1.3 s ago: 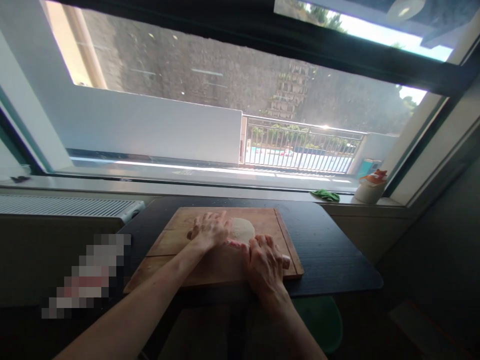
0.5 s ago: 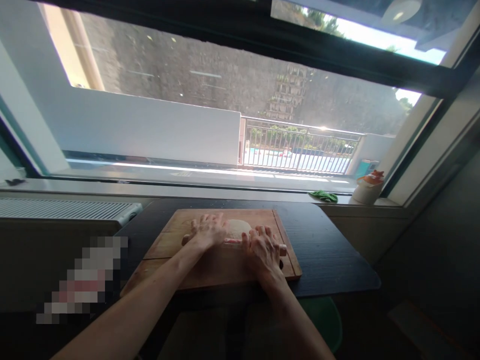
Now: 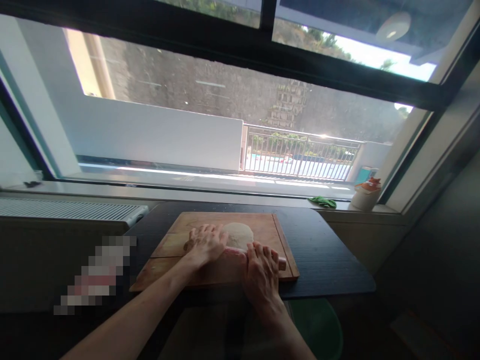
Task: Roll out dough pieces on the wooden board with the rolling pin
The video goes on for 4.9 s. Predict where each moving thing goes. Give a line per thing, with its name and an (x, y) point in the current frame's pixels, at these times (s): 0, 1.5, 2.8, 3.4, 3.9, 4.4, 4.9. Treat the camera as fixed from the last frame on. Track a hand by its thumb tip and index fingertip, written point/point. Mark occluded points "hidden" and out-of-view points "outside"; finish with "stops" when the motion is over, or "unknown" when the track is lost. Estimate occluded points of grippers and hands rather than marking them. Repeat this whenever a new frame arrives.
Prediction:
wooden rolling pin: (235, 255) (234, 251) (234, 255) (234, 241) (233, 252) (232, 242) (233, 251)
left hand: (226, 233)/(222, 229) (234, 217)/(229, 220) (223, 230)/(221, 226) (227, 224)/(224, 225) (233, 238)/(228, 230) (228, 227)/(225, 225) (232, 238)/(227, 228)
right hand: (246, 254)/(247, 246) (242, 265)/(241, 250) (243, 262)/(243, 261) (250, 220)/(253, 223) (256, 237)/(255, 241) (250, 220)/(251, 223) (256, 235)/(256, 239)

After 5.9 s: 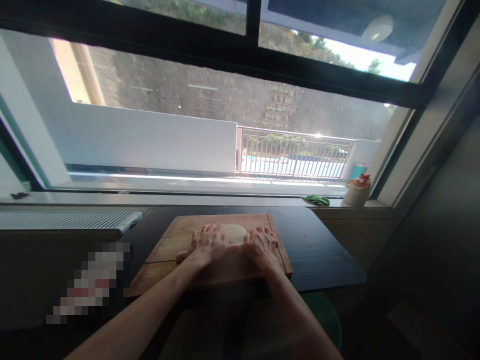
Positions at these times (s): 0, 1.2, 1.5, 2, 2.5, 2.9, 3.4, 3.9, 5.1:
wooden rolling pin: (229, 249) (232, 240) (233, 245) (232, 246) (231, 249) (235, 249) (277, 264) (278, 269) (209, 225)
left hand: (226, 235)/(223, 228) (229, 232)/(227, 227) (235, 236)/(231, 228) (236, 236)/(233, 228) (241, 253)/(242, 246) (223, 238)/(225, 236) (263, 231)/(265, 232) (267, 232)/(266, 227) (225, 221)/(222, 223)
right hand: (250, 234)/(251, 238) (243, 219)/(245, 222) (243, 222)/(245, 224) (249, 223)/(251, 226) (253, 230)/(252, 235) (266, 257)/(264, 251) (303, 291)/(299, 279) (302, 299)/(296, 281) (236, 219)/(237, 214)

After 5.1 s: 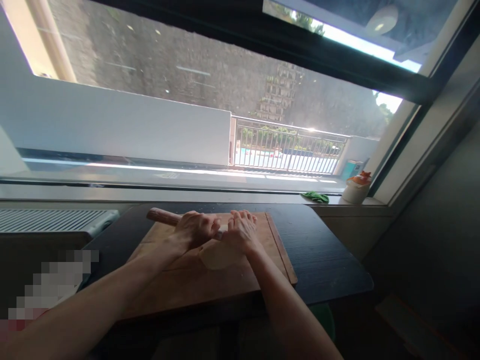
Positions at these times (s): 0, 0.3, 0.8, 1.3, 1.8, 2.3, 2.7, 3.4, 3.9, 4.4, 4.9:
left hand: (219, 223)/(214, 225) (216, 226)/(212, 228) (161, 208)/(162, 203) (150, 210)/(161, 206) (157, 212)/(174, 209) (160, 213)/(176, 211) (165, 215)/(173, 214) (169, 219)/(179, 217) (152, 212)/(157, 212) stops
right hand: (231, 220)/(232, 214) (224, 224)/(227, 218) (230, 215)/(231, 211) (235, 213)/(235, 209) (236, 225)/(232, 226) (236, 225)/(232, 226) (237, 216)/(235, 220) (237, 224)/(235, 220) (237, 227)/(235, 221) (239, 221)/(235, 215) (240, 228)/(235, 222)

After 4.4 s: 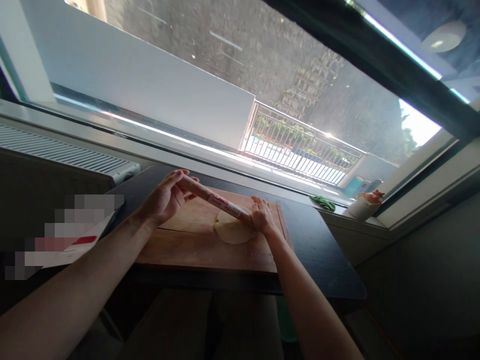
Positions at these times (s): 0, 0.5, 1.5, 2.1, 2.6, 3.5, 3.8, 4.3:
wooden rolling pin: (222, 203) (221, 205) (222, 198) (221, 199) (218, 197) (214, 222) (205, 220) (217, 229)
left hand: (182, 173)/(187, 175) (182, 174)/(186, 177) (193, 179)/(198, 181) (195, 182)/(199, 184) (196, 183)/(195, 185) (196, 231)/(199, 223) (192, 227)/(193, 216) (202, 246)/(209, 233)
right hand: (256, 205)/(251, 198) (256, 211)/(252, 204) (261, 201)/(257, 194) (263, 203)/(258, 196) (253, 197)/(248, 193) (251, 198)/(245, 200) (235, 191)/(233, 187) (245, 196)/(241, 197)

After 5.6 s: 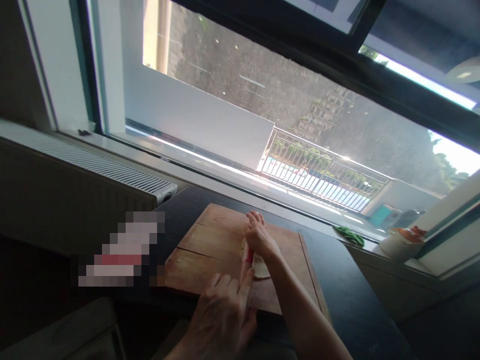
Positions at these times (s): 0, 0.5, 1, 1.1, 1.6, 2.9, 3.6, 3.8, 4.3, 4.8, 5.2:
wooden rolling pin: (247, 264) (255, 262) (261, 262) (257, 265) (258, 269) (244, 272) (259, 262) (263, 253) (265, 257) stops
left hand: (248, 306)/(255, 273) (250, 240)/(251, 238) (262, 222)/(257, 226) (257, 225)/(254, 227) (270, 259)/(271, 246) (242, 235)/(244, 231) (246, 220)/(244, 221) (240, 218)/(237, 221) (245, 216)/(237, 222) stops
right hand: (248, 226)/(246, 214) (260, 307)/(262, 274) (279, 305)/(278, 267) (272, 310)/(273, 270) (264, 311)/(269, 278) (266, 324)/(264, 294) (287, 297)/(285, 280) (301, 281)/(297, 270) (303, 287)/(297, 276) (298, 286)/(297, 268) (299, 285)/(297, 269)

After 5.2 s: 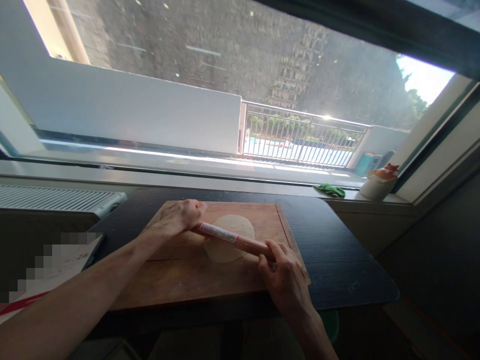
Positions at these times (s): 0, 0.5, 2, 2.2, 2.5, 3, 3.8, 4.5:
wooden rolling pin: (233, 239) (231, 241) (238, 244) (235, 246) (222, 268) (235, 254) (231, 241) (227, 242)
right hand: (268, 258)/(264, 242) (262, 260)/(259, 249) (276, 252)/(269, 255) (272, 260)/(265, 259) (260, 299)/(253, 281) (266, 279)/(258, 267) (269, 231)/(265, 235) (261, 236)/(261, 243)

